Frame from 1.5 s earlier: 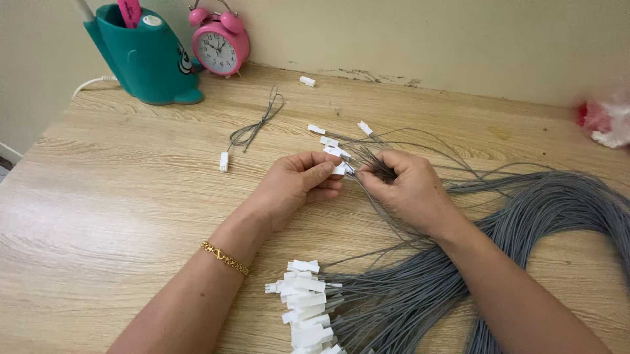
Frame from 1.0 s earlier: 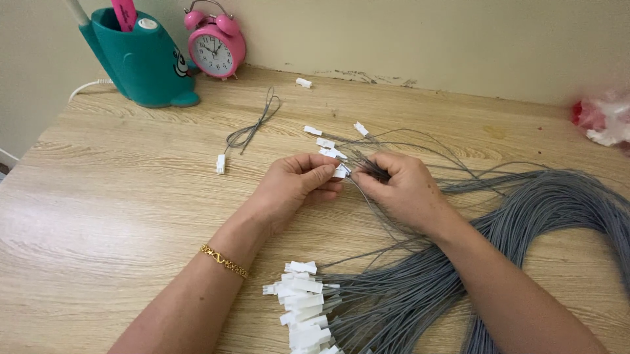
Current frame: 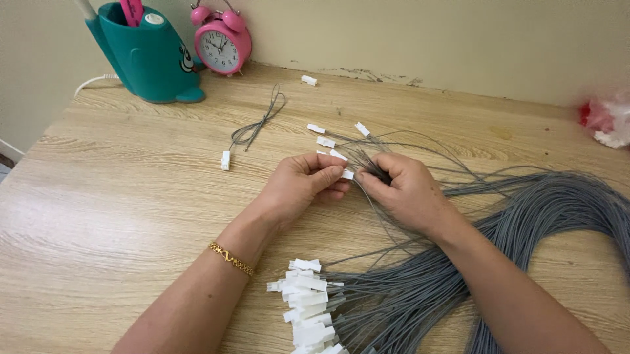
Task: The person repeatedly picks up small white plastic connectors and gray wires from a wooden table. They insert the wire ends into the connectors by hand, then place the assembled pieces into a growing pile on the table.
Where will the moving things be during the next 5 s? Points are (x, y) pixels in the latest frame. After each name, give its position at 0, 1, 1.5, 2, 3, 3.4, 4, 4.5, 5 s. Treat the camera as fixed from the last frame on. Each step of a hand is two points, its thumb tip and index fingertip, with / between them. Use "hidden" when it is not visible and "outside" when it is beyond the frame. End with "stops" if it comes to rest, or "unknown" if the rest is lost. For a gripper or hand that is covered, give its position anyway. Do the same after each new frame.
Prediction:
small bunch of gray wires: (375, 170) (361, 172) (359, 171) (361, 171) (360, 171) (359, 172) (368, 168) (368, 170) (381, 172)
white connector with gray wire: (307, 265) (307, 265) hidden hidden (305, 240) (318, 216) (338, 178) stops
left hand: (340, 169)/(344, 164) (333, 254)/(322, 243) (344, 260)/(333, 256) (337, 285)/(310, 271) (309, 248)/(306, 237) (312, 241)/(310, 234) (338, 174)/(340, 166) (337, 175)/(338, 172) (329, 173)/(338, 167)
right hand: (365, 179)/(365, 177) (358, 177)/(364, 193) (357, 179)/(368, 193) (358, 177)/(371, 193) (358, 177)/(370, 190) (358, 179)/(358, 182) (361, 169)/(358, 166) (364, 171)/(358, 173) (363, 181)/(361, 176)

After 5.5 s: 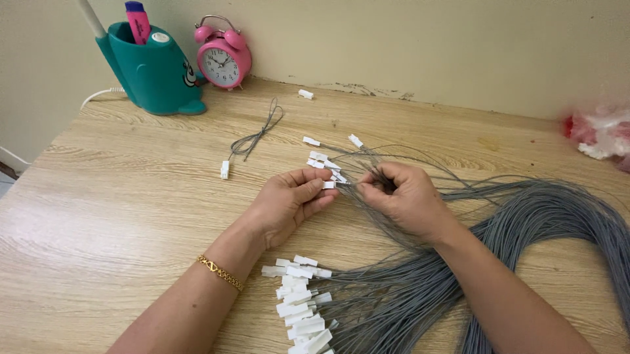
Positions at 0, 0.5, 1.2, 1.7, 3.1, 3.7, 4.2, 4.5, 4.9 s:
small bunch of gray wires: (380, 180) (381, 181) (381, 182) (378, 182) (364, 171) (346, 188) (345, 189) (351, 191) (354, 188)
white connector with gray wire: (305, 261) (305, 261) (305, 261) (305, 261) (305, 261) (311, 254) (315, 248) (322, 206) (328, 194)
left hand: (321, 182)/(329, 175) (323, 181)/(332, 175) (322, 181)/(331, 175) (326, 183)/(332, 177) (321, 180)/(326, 174) (319, 271)/(317, 269) (316, 254)/(320, 249) (320, 203)/(324, 196) (326, 191)/(328, 184)
right hand: (361, 189)/(359, 186) (362, 192)/(360, 187) (361, 194)/(360, 189) (359, 193)/(357, 187) (357, 169)/(359, 178) (343, 195)/(352, 207) (342, 197)/(343, 201) (347, 197)/(344, 198) (348, 197)/(345, 195)

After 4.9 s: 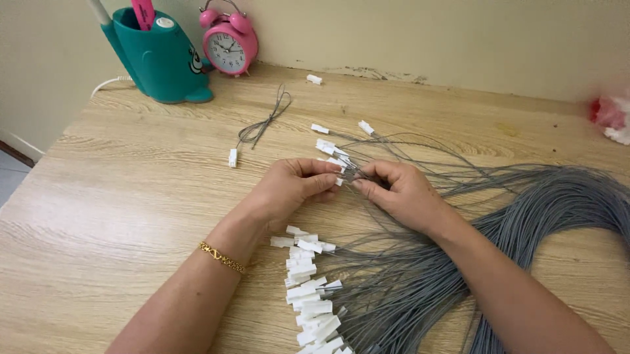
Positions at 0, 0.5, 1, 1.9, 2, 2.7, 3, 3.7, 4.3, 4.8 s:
small bunch of gray wires: (364, 175) (369, 171) (381, 168) (384, 171) (385, 171) (376, 175) (375, 174) stops
left hand: (336, 179)/(338, 171) (337, 174)/(338, 170) (328, 175)/(331, 159) (326, 164)/(336, 169) (326, 163)/(336, 170) (335, 163)/(338, 171) (338, 163)/(338, 171) (336, 161)/(339, 167) stops
right hand: (359, 185)/(355, 182) (361, 180)/(361, 178) (368, 182)/(368, 178) (369, 182)/(369, 177) (367, 183)/(368, 178) (361, 184)/(361, 181) (360, 185)/(361, 182) (359, 179)/(359, 177) stops

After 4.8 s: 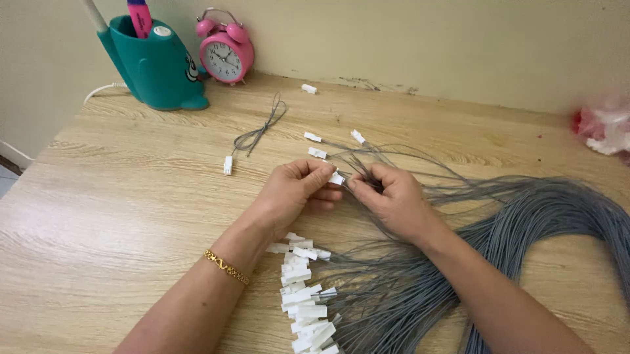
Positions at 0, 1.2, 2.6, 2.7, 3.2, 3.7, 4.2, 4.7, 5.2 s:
white connector with gray wire: (336, 179) (337, 180) (337, 193) (338, 194) (336, 190) (336, 194) (338, 193) (328, 182) (329, 182)
left hand: (329, 166)/(333, 171) (330, 173)/(333, 171) (338, 182)/(336, 186) (338, 182)/(338, 186) (336, 179)/(336, 182) (340, 182)/(338, 186) (341, 183)/(339, 184) (322, 169)/(333, 172) (322, 169)/(334, 173)

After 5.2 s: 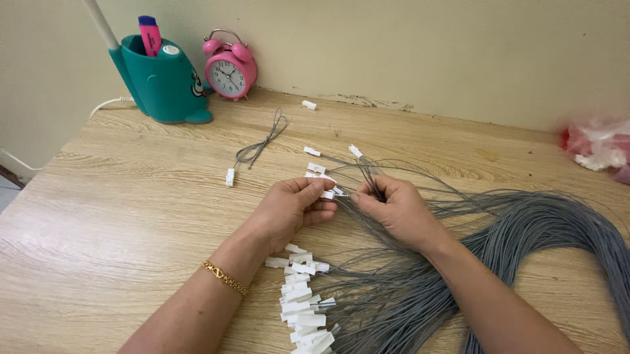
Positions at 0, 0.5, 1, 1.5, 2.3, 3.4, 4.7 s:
small bunch of gray wires: (375, 189) (371, 190) (365, 193) (364, 194) (346, 198) (343, 230) (360, 192)
white connector with gray wire: (294, 249) (294, 249) (294, 249) (294, 249) (294, 249) (307, 248) (324, 201)
left hand: (322, 182)/(332, 186) (326, 181)/(335, 184) (331, 185)/(338, 185) (333, 186)/(340, 184) (329, 189)/(329, 183) (313, 239)/(316, 238) (320, 193)/(328, 188)
right hand: (354, 197)/(357, 196) (353, 198)/(354, 197) (349, 200)/(349, 200) (348, 199)/(349, 203) (343, 201)/(338, 205) (334, 239)/(337, 238) (346, 199)/(346, 197)

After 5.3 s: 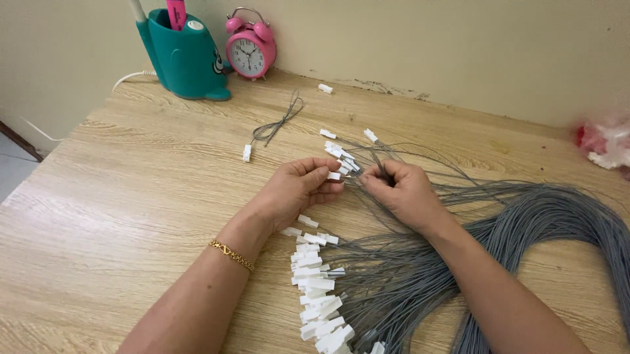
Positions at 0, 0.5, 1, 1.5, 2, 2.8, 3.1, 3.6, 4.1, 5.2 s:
small bunch of gray wires: (383, 175) (381, 175) (380, 176) (378, 177) (372, 178) (370, 177) (368, 178) (351, 191) (359, 180) (355, 182)
white connector with gray wire: (308, 221) (308, 221) (308, 221) (308, 221) (308, 221) (308, 221) (308, 221) (308, 221) (309, 226) (336, 188)
left hand: (326, 170)/(337, 166) (327, 169)/(339, 166) (329, 167)/(340, 166) (331, 168)/(341, 166) (334, 170)/(345, 168) (333, 169)/(345, 167) (335, 169)/(345, 165) (322, 175)/(326, 163) (305, 228)/(310, 224) (339, 184)/(338, 180)
right hand: (365, 181)/(365, 180) (363, 180)/(362, 176) (362, 181)/(363, 177) (360, 182)/(361, 178) (356, 183)/(358, 181) (357, 179)/(357, 178) (356, 180)/(360, 180) (343, 202)/(336, 197) (354, 185)/(352, 183) (353, 185)/(347, 185)

